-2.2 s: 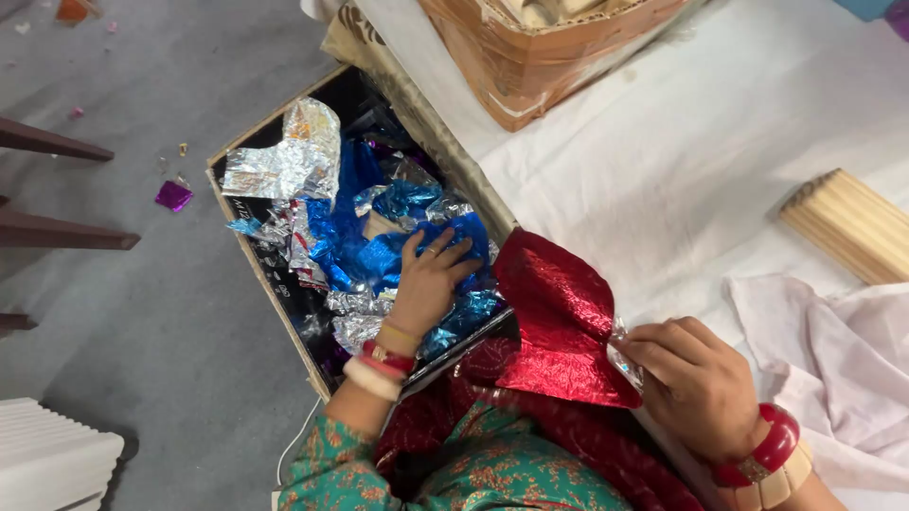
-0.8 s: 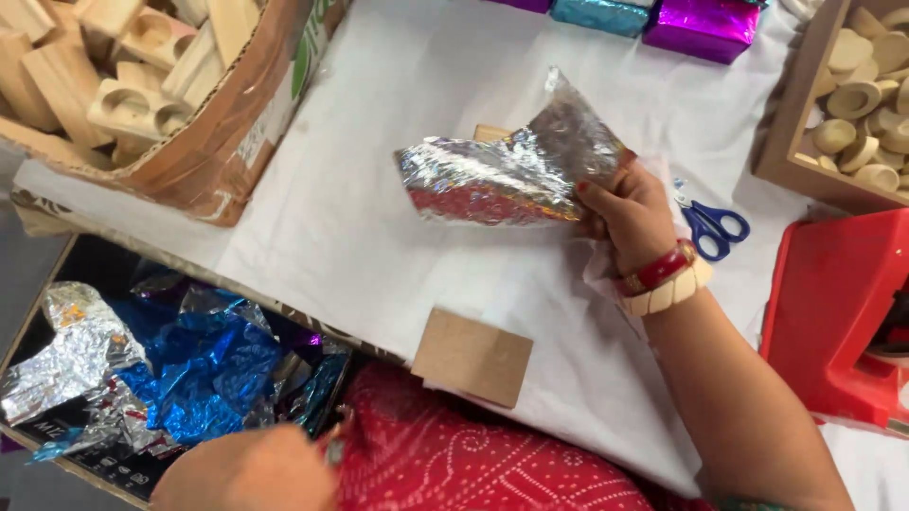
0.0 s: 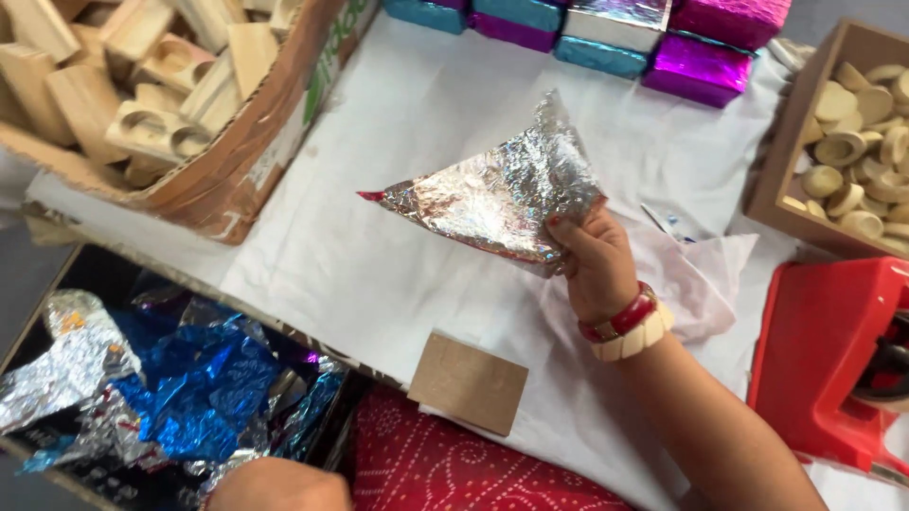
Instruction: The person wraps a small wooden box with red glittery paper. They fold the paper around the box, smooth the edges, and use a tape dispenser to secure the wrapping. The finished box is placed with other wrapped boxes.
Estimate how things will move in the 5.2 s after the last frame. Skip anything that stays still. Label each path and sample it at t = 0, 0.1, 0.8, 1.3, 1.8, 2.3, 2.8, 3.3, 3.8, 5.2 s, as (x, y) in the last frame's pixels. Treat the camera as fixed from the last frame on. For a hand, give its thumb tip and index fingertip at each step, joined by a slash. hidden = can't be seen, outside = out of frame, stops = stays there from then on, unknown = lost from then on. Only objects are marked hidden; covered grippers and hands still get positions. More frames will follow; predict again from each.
red and silver foil wrapping sheet: (504, 199) (470, 207) (512, 218) (468, 199) (455, 210) (512, 201) (499, 280) (517, 215) (498, 215) (501, 261)
small wooden box: (523, 187) (523, 187) (523, 187) (523, 187) (557, 195) (642, 129) (522, 234) (515, 258) (531, 234) (508, 238)
right hand: (558, 220)/(554, 207) (543, 224)/(543, 211) (576, 209)/(566, 184) (545, 247)/(543, 227) (551, 223)/(581, 160) (644, 167)/(689, 128) (564, 270)/(554, 196) (543, 282)/(536, 225) (559, 248)/(552, 202) (523, 260)/(524, 195)

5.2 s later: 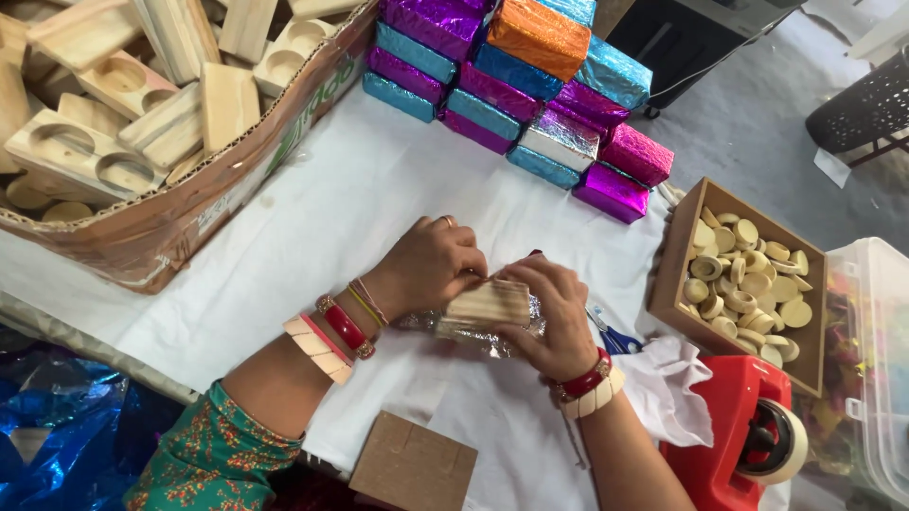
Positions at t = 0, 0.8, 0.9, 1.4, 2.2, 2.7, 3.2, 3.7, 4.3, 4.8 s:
red and silver foil wrapping sheet: (476, 326) (480, 332) (478, 333) (485, 327) (489, 318) (507, 295) (519, 292) (510, 291) (474, 285) (484, 281)
small wooden box: (489, 305) (499, 308) (499, 310) (492, 315) (495, 321) (482, 318) (495, 311) (507, 304) (480, 297) (487, 300)
left hand: (479, 280)/(475, 276) (478, 302)/(473, 290) (478, 297)/(471, 293) (473, 296)/(464, 299) (470, 322)/(464, 306) (477, 316)/(468, 306) (490, 303)/(484, 307) (483, 308)/(477, 307) (396, 259)/(403, 251) (460, 285)/(473, 248)
right hand: (498, 328)/(511, 269) (539, 288)/(536, 282) (536, 293)/(534, 289) (535, 311)/(526, 304) (494, 374)/(493, 350) (496, 332)/(495, 326) (503, 327)/(511, 321) (508, 320)/(514, 299) stops

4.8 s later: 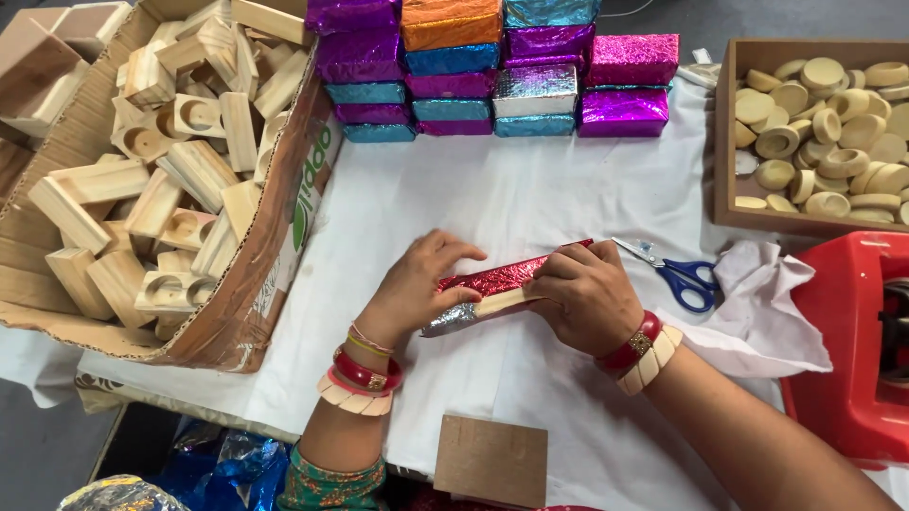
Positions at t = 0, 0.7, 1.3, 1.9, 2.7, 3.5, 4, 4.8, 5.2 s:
red and silver foil wrapping sheet: (497, 281) (501, 278) (493, 270) (498, 304) (489, 311) (502, 292) (530, 274) (528, 299) (525, 307)
small wooden box: (503, 299) (509, 297) (517, 292) (537, 265) (521, 292) (510, 296) (512, 297) (517, 303) (524, 310)
left hand: (477, 292)/(475, 255) (483, 293)/(490, 273) (461, 267)/(458, 268) (513, 331)/(457, 214) (469, 293)/(453, 249) (478, 281)/(460, 232) (506, 293)/(480, 230) (539, 319)/(499, 237) (535, 311)/(502, 234)
right hand: (531, 306)/(531, 294) (524, 309)/(528, 280) (524, 327)/(542, 265) (528, 284)/(570, 247) (541, 340)/(544, 305) (521, 300)/(543, 259) (517, 315)/(507, 256) (567, 275)/(579, 271) (536, 293)/(539, 292)

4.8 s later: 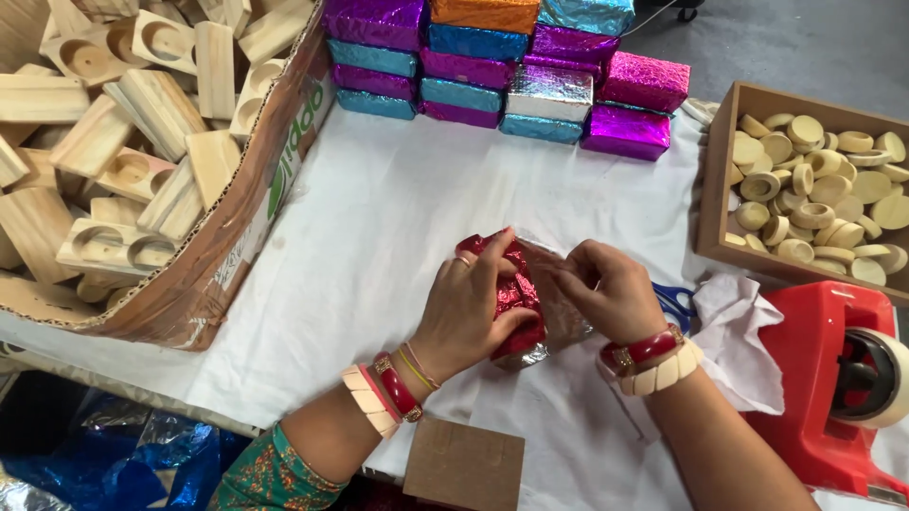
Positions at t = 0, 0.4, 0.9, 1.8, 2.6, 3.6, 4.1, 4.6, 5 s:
red and silver foil wrapping sheet: (523, 295) (520, 303) (502, 301) (503, 304) (492, 314) (506, 310) (494, 334) (479, 337) (491, 325)
small wooden box: (514, 298) (518, 306) (502, 301) (503, 304) (492, 314) (506, 307) (491, 319) stops
left hand: (532, 316)/(506, 229) (528, 308)/(508, 226) (504, 306)/(494, 228) (485, 255)/(494, 254) (476, 271)/(473, 229) (467, 292)/(472, 258) (469, 288)/(475, 282) (484, 347)/(495, 282) (468, 326)/(489, 289)
right hand: (561, 275)/(572, 272) (530, 290)/(532, 289) (522, 310)/(507, 300) (511, 373)/(498, 306) (524, 357)/(490, 327) (583, 295)/(556, 264) (499, 445)/(510, 362) (487, 418)/(500, 386) (526, 330)/(514, 291)

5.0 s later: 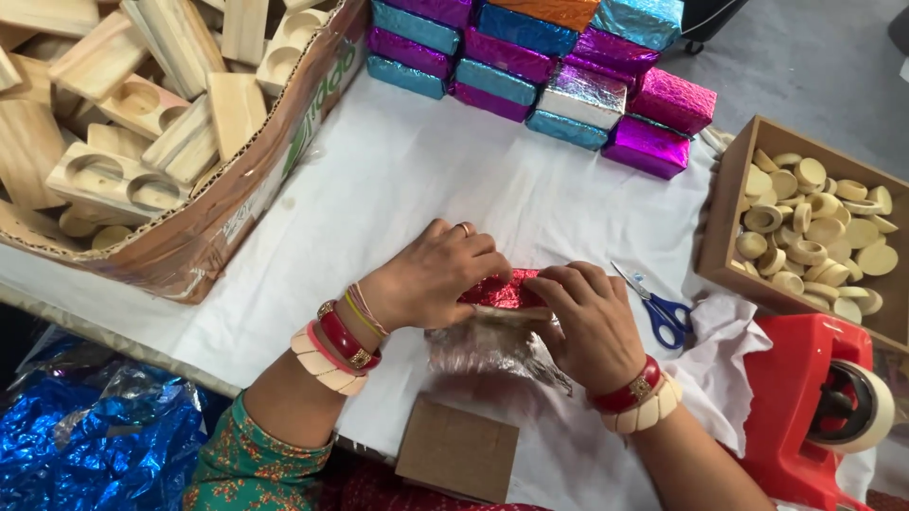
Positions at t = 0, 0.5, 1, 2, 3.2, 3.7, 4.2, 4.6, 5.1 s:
red and silver foil wrapping sheet: (500, 312) (518, 296) (518, 291) (531, 299) (521, 308) (519, 300) (526, 296) (518, 293) (521, 291)
small wooden box: (504, 304) (518, 296) (518, 291) (529, 293) (518, 292) (517, 295) (524, 292) (513, 290) (515, 284)
left hand: (475, 311)/(502, 275) (484, 314)/(499, 281) (492, 308)/(468, 306) (492, 314)/(478, 313) (493, 320)/(507, 259) (498, 323)/(513, 261) (499, 318)/(508, 263) (499, 316)/(506, 264) (505, 316)/(499, 266)
right hand: (535, 321)/(530, 280) (536, 317)/(536, 296) (534, 319)/(533, 287) (545, 328)/(536, 313) (547, 342)/(554, 329) (529, 320)/(529, 264) (538, 328)/(546, 237) (558, 288)/(548, 274) (560, 280)/(550, 264)

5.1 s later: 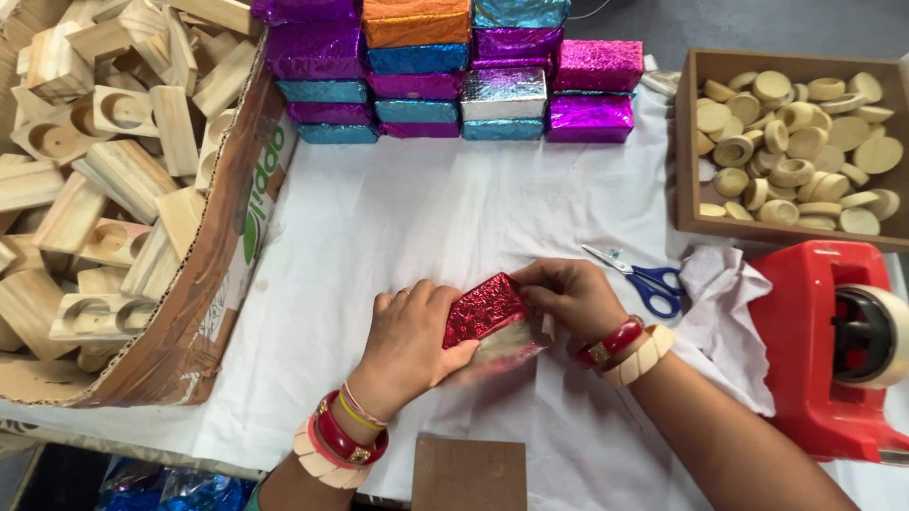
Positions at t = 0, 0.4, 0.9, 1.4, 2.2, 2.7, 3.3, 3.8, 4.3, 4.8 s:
red and silver foil wrapping sheet: (487, 317) (483, 305) (502, 334) (505, 339) (501, 336) (504, 332) (501, 332) (498, 328) (477, 316) (477, 319)
small wooden box: (480, 311) (486, 302) (500, 305) (507, 305) (499, 306) (502, 301) (497, 301) (500, 299) (479, 302) (481, 304)
left hand: (474, 346)/(458, 299) (469, 344)/(452, 309) (492, 349)/(465, 309) (494, 345)/(472, 309) (484, 349)/(456, 310) (482, 345)/(456, 305) (484, 344)/(458, 293) (485, 344)/(464, 312) (468, 345)/(443, 307) (468, 345)/(449, 301)
right hand: (525, 294)/(512, 282) (483, 399)/(453, 352) (552, 399)/(532, 394) outside outside outside outside outside (485, 347)/(491, 314) (468, 418)/(442, 407)

